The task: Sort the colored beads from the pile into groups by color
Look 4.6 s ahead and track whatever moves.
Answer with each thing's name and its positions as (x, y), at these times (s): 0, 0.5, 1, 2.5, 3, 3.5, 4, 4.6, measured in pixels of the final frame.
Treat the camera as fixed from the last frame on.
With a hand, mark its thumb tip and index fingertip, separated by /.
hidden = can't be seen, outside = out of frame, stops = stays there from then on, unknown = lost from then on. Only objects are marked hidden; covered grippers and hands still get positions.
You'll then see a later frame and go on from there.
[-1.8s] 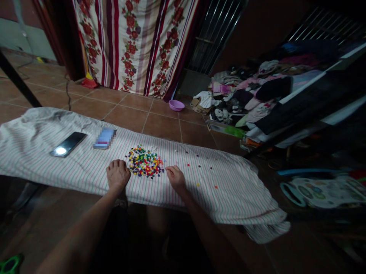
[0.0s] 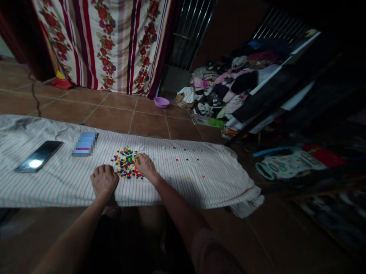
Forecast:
lime green bead: (136, 159) (182, 167) (211, 172) (212, 173) (213, 176) (213, 176) (214, 176) hidden
right hand: (138, 161)/(134, 159) (183, 170)/(179, 167) (213, 176)/(209, 173) (214, 177)/(209, 174) (214, 177)/(210, 175) (215, 178)/(209, 173) (216, 175)/(212, 171) (198, 161)/(194, 159)

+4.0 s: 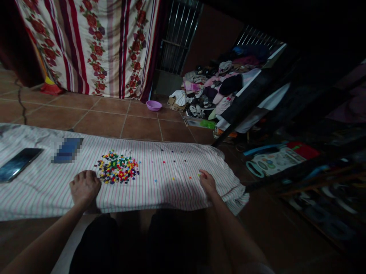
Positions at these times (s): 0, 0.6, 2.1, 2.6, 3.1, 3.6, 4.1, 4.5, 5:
light pink bead: hidden hidden hidden hidden hidden (136, 167) (137, 168) (138, 166) (152, 158)
right hand: (202, 175)/(199, 171) (185, 162)/(181, 160) (139, 170)/(135, 168) (139, 169)/(136, 166) (138, 170)/(136, 167) (138, 170)/(135, 169) (138, 170)/(136, 168) (139, 169)/(137, 167) (154, 161)/(150, 158)

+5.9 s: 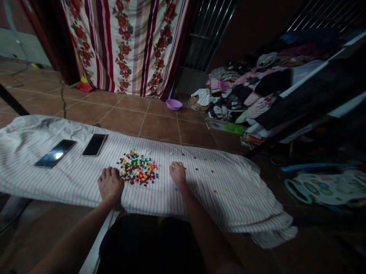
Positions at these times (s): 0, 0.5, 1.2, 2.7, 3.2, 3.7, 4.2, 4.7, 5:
left hand: (118, 175)/(117, 172) (117, 175)/(117, 171) (105, 171)/(106, 166) (91, 169)/(95, 164) (95, 170)/(98, 172) (85, 166)/(88, 167) (114, 169)/(117, 172) (115, 171)/(118, 173) (117, 175)/(121, 174)
right hand: (173, 166)/(171, 164) (172, 166)/(171, 163) (170, 164)/(172, 162) (171, 162)/(174, 157) (166, 171)/(166, 169) stops

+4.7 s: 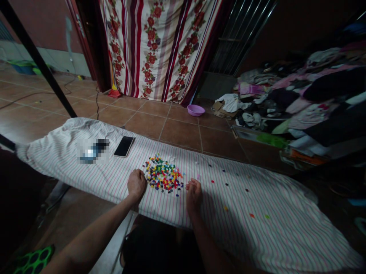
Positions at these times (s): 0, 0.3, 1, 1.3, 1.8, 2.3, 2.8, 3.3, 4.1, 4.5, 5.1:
light pink bead: hidden hidden hidden hidden hidden hidden hidden (184, 175) (186, 184) (200, 177) (196, 177)
right hand: (193, 183)/(191, 181) (193, 183)/(190, 181) (192, 183)/(190, 181) (191, 184)/(189, 181) (190, 184)/(188, 181) (188, 184)/(183, 180) (186, 180)/(182, 174) (187, 181)/(183, 174) (188, 188)/(183, 183) (200, 181)/(198, 177) (197, 180)/(193, 177)

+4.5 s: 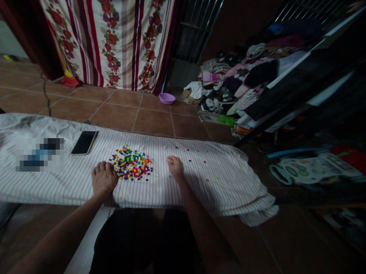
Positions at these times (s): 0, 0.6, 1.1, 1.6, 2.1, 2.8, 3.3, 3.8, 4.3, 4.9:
white bead: hidden hidden hidden hidden (144, 147) (146, 147) (166, 147) stops
right hand: (169, 162)/(167, 159) (167, 161)/(163, 160) (166, 157)/(162, 156) (149, 151)/(145, 151) (145, 150)/(143, 148) (147, 149)/(145, 147) (168, 147)/(165, 145) (168, 148)/(164, 145) (166, 149)/(162, 147) (166, 149)/(162, 147)

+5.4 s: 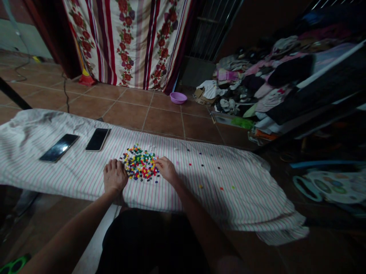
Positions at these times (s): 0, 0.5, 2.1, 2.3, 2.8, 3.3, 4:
dark brown bead: hidden hidden (189, 160) (207, 164) (221, 168) (218, 168) (218, 166)
right hand: (157, 164)/(153, 164) (154, 164)/(152, 164) (188, 160)/(187, 161) (206, 163)/(206, 164) (223, 171)/(221, 170) (220, 171)/(217, 167) (219, 169)/(215, 165)

